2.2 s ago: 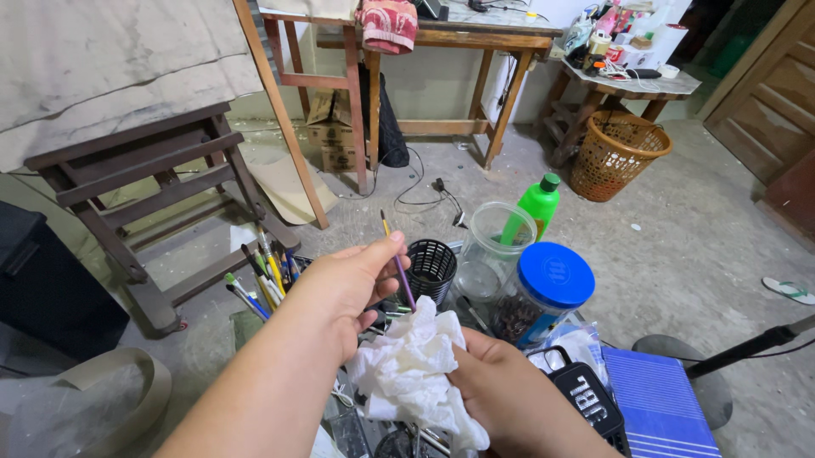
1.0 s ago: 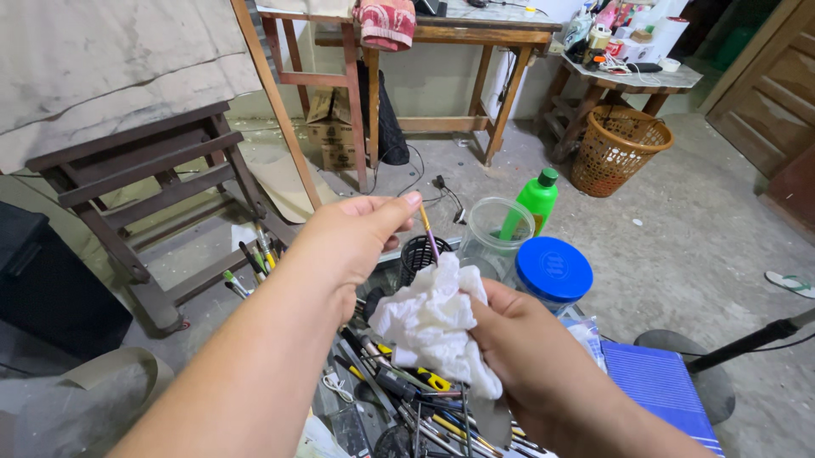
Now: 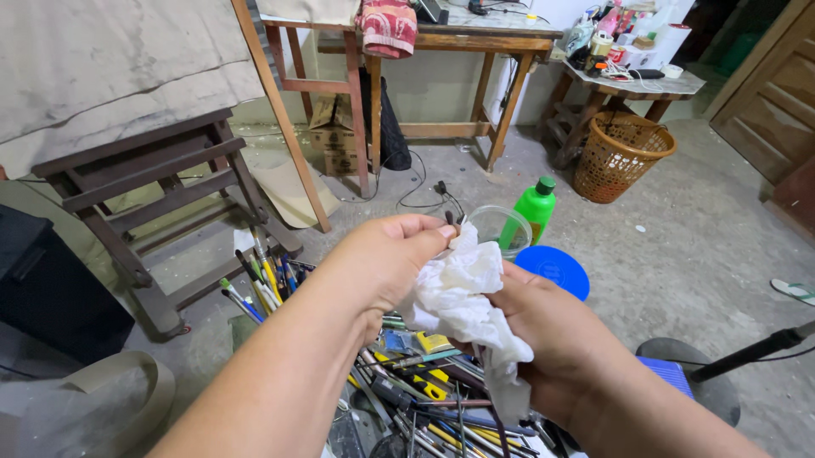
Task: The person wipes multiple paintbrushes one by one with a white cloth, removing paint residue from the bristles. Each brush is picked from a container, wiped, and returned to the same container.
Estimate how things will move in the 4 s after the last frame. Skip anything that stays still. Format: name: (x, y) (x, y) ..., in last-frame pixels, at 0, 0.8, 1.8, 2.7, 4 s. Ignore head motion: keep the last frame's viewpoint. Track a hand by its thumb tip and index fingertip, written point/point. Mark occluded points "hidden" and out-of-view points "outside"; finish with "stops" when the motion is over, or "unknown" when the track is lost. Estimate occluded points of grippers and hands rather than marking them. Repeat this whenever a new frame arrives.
white cloth: (461, 299) (411, 342) (452, 304) (436, 333) (430, 330)
purple paintbrush with gold ferrule: (455, 238) (398, 244) (422, 204) (402, 222) (409, 201)
left hand: (452, 230)/(462, 237) (379, 187)/(375, 202) (442, 216)/(436, 232) (414, 228)/(406, 245) (409, 213)/(418, 222)
right hand: (460, 266)/(438, 265) (427, 315)/(400, 310) (450, 272)/(424, 271) (437, 317)/(417, 306) (436, 321)/(411, 302)

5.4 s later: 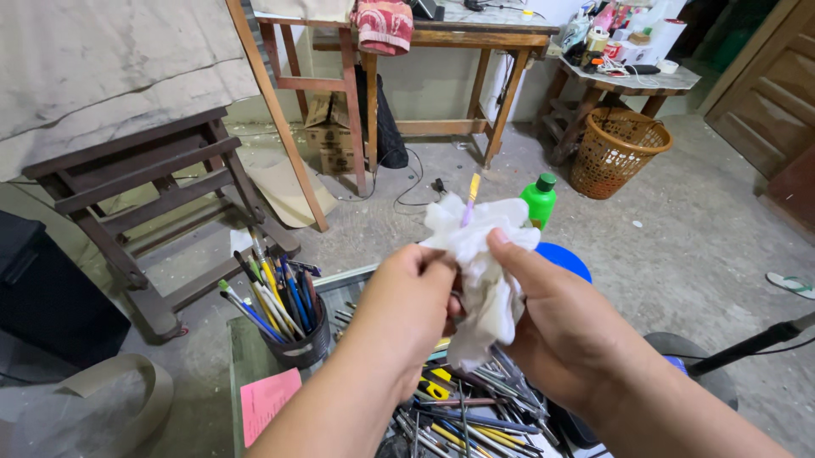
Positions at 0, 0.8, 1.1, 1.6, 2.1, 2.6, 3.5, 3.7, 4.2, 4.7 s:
white cloth: (484, 261) (494, 259) (509, 254) (474, 283) (456, 306) (410, 361) (416, 350) (409, 357) (388, 372) (392, 381)
purple paintbrush with gold ferrule: (466, 219) (491, 270) (499, 288) (469, 284) (439, 279) (408, 275) (400, 256) (390, 259) (345, 278) (246, 302)
left hand: (455, 258)/(467, 266) (479, 293)/(488, 303) (487, 299)/(495, 320) (477, 317)/(462, 319) (445, 236)/(442, 250) (404, 229)/(392, 240) (384, 237)/(400, 237) (380, 233)/(381, 248) (328, 245)/(325, 260) (232, 284)/(227, 285)
right hand: (494, 236)/(457, 247) (503, 255)/(485, 249) (518, 244)/(492, 248) (481, 279)/(461, 271) (449, 299)/(427, 300) (420, 347)/(397, 342) (429, 337)/(408, 331) (422, 340)/(399, 334) (397, 360)/(372, 352) (402, 370)/(383, 365)

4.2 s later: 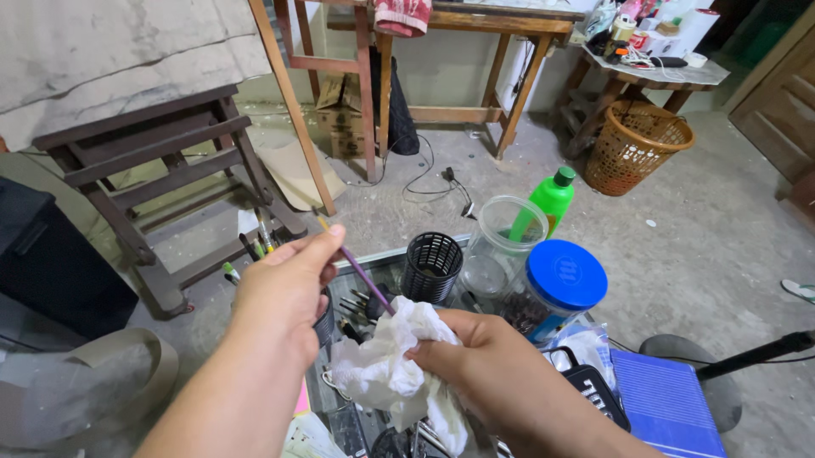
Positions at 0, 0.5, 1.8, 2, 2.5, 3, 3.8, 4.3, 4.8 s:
white cloth: (397, 366) (400, 375) (501, 412) (518, 415) (573, 440) (577, 428) (479, 384) (459, 301) (547, 259)
purple paintbrush with gold ferrule: (357, 267) (254, 286) hidden hidden hidden hidden hidden hidden hidden
pinkish-brown pencil: (456, 405) (456, 405) (456, 405) (456, 405) (456, 405) (450, 409) (389, 339) (452, 267) (513, 227)
left hand: (339, 233)/(336, 248) (241, 267)/(235, 268) (391, 411)/(384, 414) (416, 428)/(400, 433) (448, 428)/(438, 402) (426, 417)/(426, 399) (359, 367)/(351, 372) (437, 308)/(451, 327) (493, 272)/(488, 292)
right hand: (407, 355)/(382, 345) (411, 364)/(391, 358) (508, 396)/(491, 399) (528, 402)/(510, 406) (583, 422)/(562, 428) (594, 418)/(570, 422) (484, 353)/(463, 360) (469, 306)/(437, 317) (593, 231)/(513, 221)

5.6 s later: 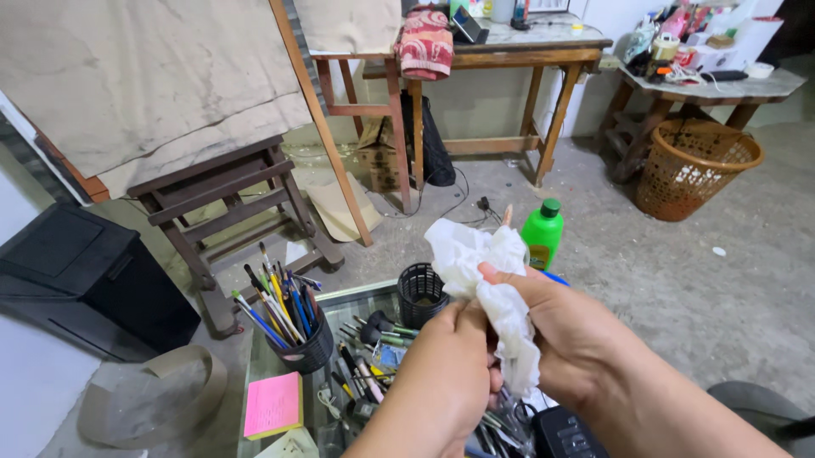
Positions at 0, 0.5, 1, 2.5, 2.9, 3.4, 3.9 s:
white cloth: (486, 280) (510, 256) (493, 252) (490, 234) (499, 250) (484, 289) (468, 300)
pinkish-brown pencil: (506, 221) hidden hidden (518, 181) (528, 197) (478, 212) (449, 191)
left hand: (482, 302)/(510, 322) (503, 292)/(503, 325) (504, 302)/(485, 293) (487, 301)/(490, 334) (494, 312)/(493, 336) (452, 203)/(429, 219) (459, 206)/(444, 228)
right hand: (487, 268)/(472, 276) (517, 238)/(498, 256) (506, 233)/(491, 236) (513, 220)/(486, 228) (505, 219)/(480, 224) (483, 254)/(460, 260) (458, 251)/(436, 261)

